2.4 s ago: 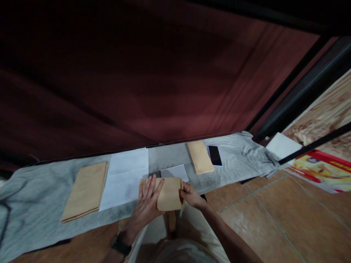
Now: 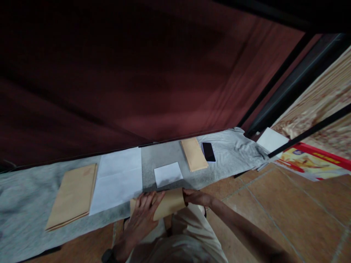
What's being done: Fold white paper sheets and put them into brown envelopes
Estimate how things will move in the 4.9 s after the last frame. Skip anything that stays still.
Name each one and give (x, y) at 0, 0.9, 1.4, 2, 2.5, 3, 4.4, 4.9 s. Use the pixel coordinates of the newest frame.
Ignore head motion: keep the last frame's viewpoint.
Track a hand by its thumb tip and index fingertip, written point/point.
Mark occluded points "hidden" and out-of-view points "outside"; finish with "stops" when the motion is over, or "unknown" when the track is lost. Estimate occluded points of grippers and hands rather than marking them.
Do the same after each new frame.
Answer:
brown envelope: (159, 205) (139, 194) (138, 193) (140, 193) (144, 191) (148, 189) (158, 171) (163, 165)
small folded white paper: (168, 175) (167, 173) (176, 166) (172, 178) (168, 178) hidden hidden hidden
left hand: (151, 215)/(163, 194) (138, 204)/(138, 183) (138, 203)/(138, 183) (140, 203)/(138, 182) (147, 202)/(144, 180) (150, 201)/(147, 179) (151, 185)/(141, 177) (169, 181)/(167, 180)
right hand: (179, 196)/(177, 193) (176, 175)/(179, 169) (184, 168)/(182, 165) (181, 174)/(181, 175) (169, 178)/(167, 182) (166, 179)/(169, 183) (174, 174)/(176, 176) (175, 177)/(176, 176)

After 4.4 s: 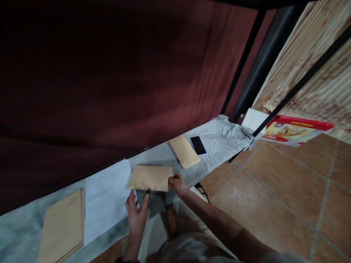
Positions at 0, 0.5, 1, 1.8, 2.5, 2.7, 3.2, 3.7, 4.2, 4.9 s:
brown envelope: (151, 178) (155, 171) (154, 175) stops
left hand: (146, 195)/(134, 189) (164, 185)/(162, 184) (158, 187)/(154, 186) (155, 163)/(155, 156) (164, 177)/(164, 167) (167, 183)/(167, 172) (169, 199)/(169, 186) (167, 201)/(169, 189) (168, 203)/(169, 189) (156, 181)/(154, 171)
right hand: (167, 177)/(171, 178) (170, 179)/(171, 178) (174, 180)/(170, 175) (169, 188)/(163, 182) (173, 183)/(167, 179) (173, 181)/(168, 178) (174, 181)/(169, 178) (154, 184)/(148, 178) (151, 171)/(147, 164) (171, 198)/(163, 190)

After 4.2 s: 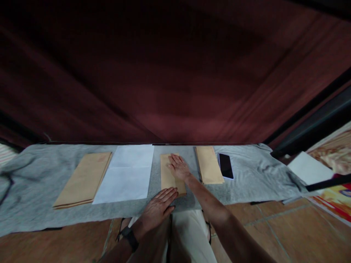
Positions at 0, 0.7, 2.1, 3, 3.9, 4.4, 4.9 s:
left hand: (173, 209)/(179, 195) (171, 178)/(172, 167) (167, 192)/(169, 184) (167, 187)/(161, 177) (172, 186)/(168, 174) (167, 189)/(167, 180) (180, 164)/(181, 156)
right hand: (169, 166)/(168, 158) (178, 205)/(174, 191) (172, 207)/(170, 194) (181, 197)/(179, 191) unknown

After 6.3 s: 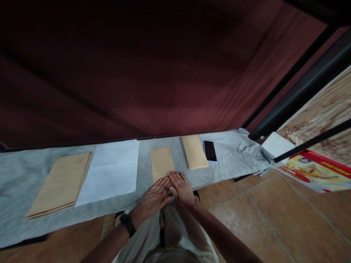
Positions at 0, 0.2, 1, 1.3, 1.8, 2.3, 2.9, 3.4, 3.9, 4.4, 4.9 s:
left hand: (169, 199)/(173, 183) (168, 204)/(169, 185) (162, 206)/(160, 188) (160, 204)/(159, 188) (169, 162)/(169, 152) (171, 170)/(174, 160) (169, 203)/(171, 186) (160, 205)/(159, 189) (162, 205)/(161, 188) (171, 205)/(169, 186) (168, 206)/(168, 186)
right hand: (170, 189)/(169, 176) (168, 197)/(167, 183) (163, 200)/(161, 187) (174, 194)/(171, 183) (176, 193)/(173, 182) (176, 193)/(172, 182) (173, 194)/(170, 184) (177, 187)/(175, 180) (168, 189)/(166, 179) (173, 192)/(171, 180) (179, 182)/(178, 178)

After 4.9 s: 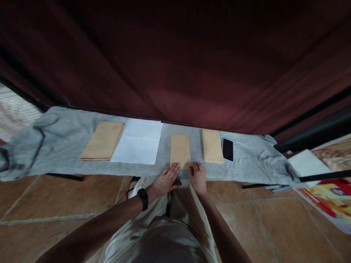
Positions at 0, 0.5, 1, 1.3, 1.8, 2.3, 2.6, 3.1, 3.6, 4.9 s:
brown envelope: (180, 150) (180, 149) (193, 143) (211, 143) (211, 145) stops
white paper sheet: (139, 140) (139, 140) (139, 140) (139, 140) (139, 140) (137, 141) (141, 145) (168, 154) (175, 155) (174, 152)
left hand: (178, 186)/(181, 169) (176, 181)/(180, 168) (177, 181)/(180, 169) (177, 181)/(181, 169) (177, 181)/(181, 169) (155, 161)/(148, 150) (150, 164)/(152, 155) (178, 173)/(183, 172) (168, 176)/(177, 167) (187, 154)/(189, 146)
right hand: (191, 169)/(191, 165) (189, 164)/(189, 162) (201, 157)/(200, 158) (218, 155)/(215, 156) (222, 158)/(222, 157) (197, 166)/(195, 160) (195, 167)/(192, 162) (191, 171)/(188, 159) (192, 170)/(185, 162) (188, 175)/(186, 165)

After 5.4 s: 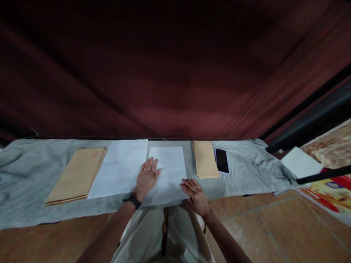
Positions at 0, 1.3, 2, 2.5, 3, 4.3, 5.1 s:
white paper sheet: (165, 174) (168, 184) (168, 181) (167, 178) (167, 173) (166, 168) (167, 169)
left hand: (160, 171)/(157, 160) (146, 207)/(152, 202) (141, 204)/(158, 195) (149, 196)/(152, 195) (149, 180)/(148, 185) (151, 170)/(150, 172) (153, 168)/(150, 165)
right hand: (185, 198)/(180, 186) (192, 204)/(186, 197) (191, 201)/(181, 196) (188, 192)/(185, 190) (185, 172)/(185, 177) (184, 166)/(185, 160) (166, 171)/(167, 162)

